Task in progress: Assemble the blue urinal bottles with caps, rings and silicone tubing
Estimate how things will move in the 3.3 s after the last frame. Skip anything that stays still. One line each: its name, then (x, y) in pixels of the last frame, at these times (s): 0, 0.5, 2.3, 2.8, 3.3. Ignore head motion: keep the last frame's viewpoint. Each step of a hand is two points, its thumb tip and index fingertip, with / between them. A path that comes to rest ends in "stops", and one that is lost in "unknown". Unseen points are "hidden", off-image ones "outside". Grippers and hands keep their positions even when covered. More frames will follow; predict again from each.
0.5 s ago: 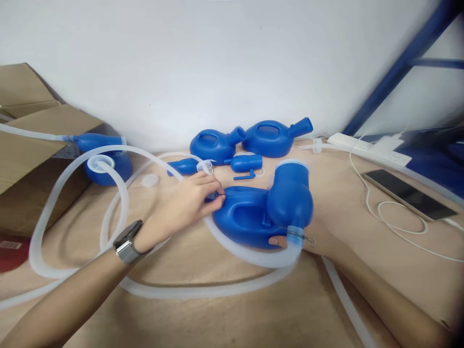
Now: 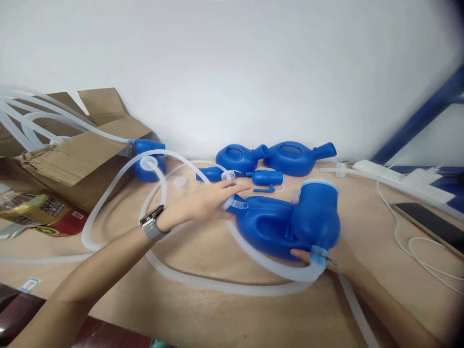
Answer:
blue urinal bottle with wide funnel and hose: (274, 224) (240, 113) (139, 199) (140, 202) (142, 205)
long translucent tube with connector cap: (210, 285) (220, 297) (278, 278) (269, 307) (256, 313)
left hand: (237, 217)/(252, 192) (165, 120)/(167, 102) (103, 200)/(99, 196) unknown

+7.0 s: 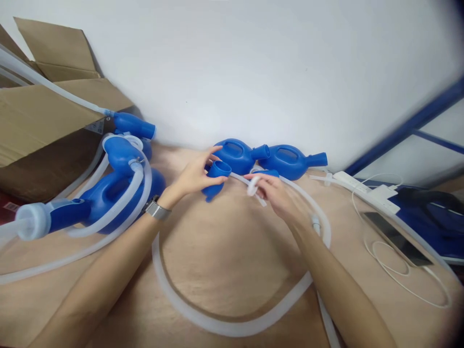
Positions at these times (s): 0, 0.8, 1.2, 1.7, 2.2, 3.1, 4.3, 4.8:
small blue receiver with hook handle: (218, 174) (250, 190) (260, 183) (261, 184) (258, 185) (256, 185) (205, 150) (217, 175)
white plastic ring: (253, 186) (264, 195) (300, 186) (302, 188) (297, 191) (290, 190) (225, 151) (229, 176)
translucent cap with strap: (204, 176) (202, 178) (202, 178) (202, 178) (202, 178) (202, 178) (202, 178) (215, 187)
left hand: (226, 180)/(223, 148) (261, 206)/(278, 162) (259, 192)/(253, 161) (260, 202)/(257, 166) (251, 205)/(251, 163) (257, 201)/(254, 167) (216, 155)/(198, 147) (227, 179)/(217, 171)
right hand: (252, 180)/(242, 179) (239, 195)/(240, 171) (281, 174)/(277, 160) (281, 182)/(275, 169) (260, 198)/(268, 159) (250, 199)/(269, 166) unknown

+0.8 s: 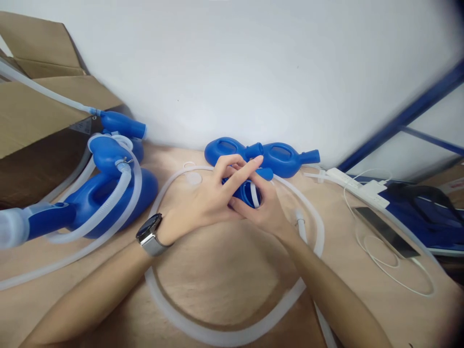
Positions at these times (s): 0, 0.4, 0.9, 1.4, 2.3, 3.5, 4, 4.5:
small blue receiver with hook handle: (239, 189) (251, 182) (249, 183) (245, 185) (245, 185) (196, 149) (209, 175) (209, 167)
white plastic ring: (254, 194) (289, 184) (290, 187) (284, 190) (279, 189) (217, 150) (222, 176) (227, 167)
translucent cap with strap: (193, 179) (193, 179) (193, 179) (193, 179) (193, 179) (193, 179) (207, 188) (219, 195)
left hand: (253, 205)/(267, 160) (250, 190)/(245, 160) (251, 201)/(248, 164) (242, 205)/(242, 162) (249, 200)/(246, 166) (208, 155)/(189, 146) (220, 178)/(211, 170) (219, 169)/(207, 162)
right hand: (230, 195)/(231, 170) (271, 172)/(268, 157) (270, 181)/(265, 168) (249, 197)/(258, 157) (241, 198)/(260, 165) unknown

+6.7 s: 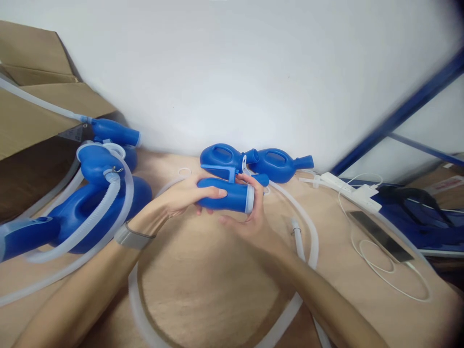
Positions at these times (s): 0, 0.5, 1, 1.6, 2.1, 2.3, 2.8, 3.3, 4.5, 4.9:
long translucent tube with connector cap: (268, 339) (268, 339) (268, 339) (268, 339) (268, 339) (268, 339) (268, 339) (268, 339) (268, 339) outside
small blue receiver with hook handle: (223, 195) (225, 202) (231, 194) (238, 201) (238, 206) (235, 202) (234, 198) (238, 205) (198, 217) (198, 215)
white plastic ring: (248, 199) (251, 206) (260, 196) (265, 206) (264, 215) (261, 210) (258, 201) (262, 207) (213, 225) (212, 225)
translucent cap with strap: (251, 199) (254, 206) (263, 195) (269, 208) (267, 217) (264, 212) (261, 202) (265, 209) (215, 226) (215, 226)
right hand: (218, 217)/(242, 174) (219, 222)/(235, 186) (259, 197)/(256, 163) (259, 177)/(253, 168) (262, 187)/(248, 183) (261, 189)/(250, 183) (256, 185)/(251, 178) (254, 198)/(262, 188) outside (249, 210)/(244, 202)

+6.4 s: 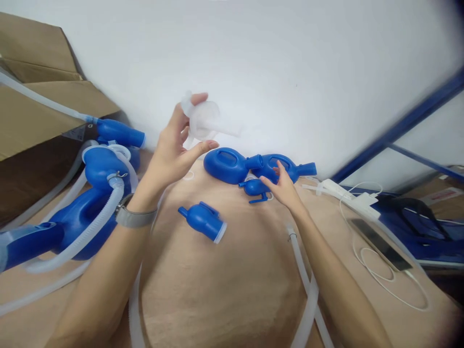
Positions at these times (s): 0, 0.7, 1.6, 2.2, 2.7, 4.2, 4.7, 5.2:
long translucent tube with connector cap: hidden (282, 339) outside outside outside outside outside outside
blue urinal bottle: (226, 165) (277, 142) (275, 235) (267, 224) (261, 234) (271, 250) (285, 245) (291, 236)
white plastic ring: (188, 176) hidden hidden hidden hidden hidden (259, 222) (270, 203)
left hand: (219, 144)/(205, 92) (231, 160)/(228, 124) (209, 183)/(208, 175) unknown
right hand: (261, 175)/(276, 158) (300, 116)/(394, 41) (242, 230)/(264, 199) (222, 247)/(234, 210) (254, 243)/(249, 211) (259, 263)/(250, 220) (270, 250)/(261, 211) (279, 221)/(269, 202)

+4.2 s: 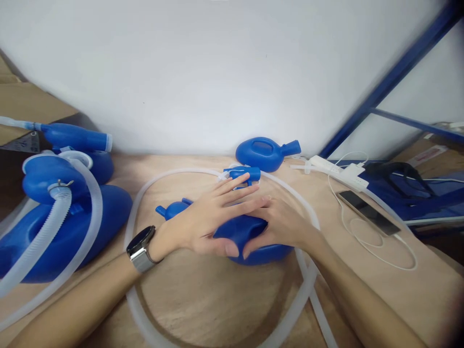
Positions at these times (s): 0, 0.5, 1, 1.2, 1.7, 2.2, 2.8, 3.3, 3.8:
long translucent tube with connector cap: (272, 340) outside outside outside outside outside (281, 338) outside outside
blue urinal bottle: (254, 238) (268, 230) (273, 220) (271, 219) (269, 221) (268, 221) (268, 222) (267, 229) (267, 229)
white plastic ring: hidden (223, 208) (230, 186) (229, 179) (229, 178) (230, 178) (232, 179) hidden hidden
left hand: (239, 258)/(269, 200) (224, 173)/(225, 169) (223, 177)/(221, 172) (223, 167)/(220, 159) (212, 172)/(217, 158) (238, 192)/(237, 171) (233, 191)/(237, 173) (237, 191)/(243, 172) (242, 189)/(243, 175)
right hand: (240, 253)/(228, 210) (251, 238)/(241, 200) (260, 207)/(250, 189) (257, 202)/(250, 186) (253, 201)/(249, 184) (252, 201)/(247, 184) (252, 202)/(245, 188) (248, 188)/(255, 198) (248, 189)/(247, 196)

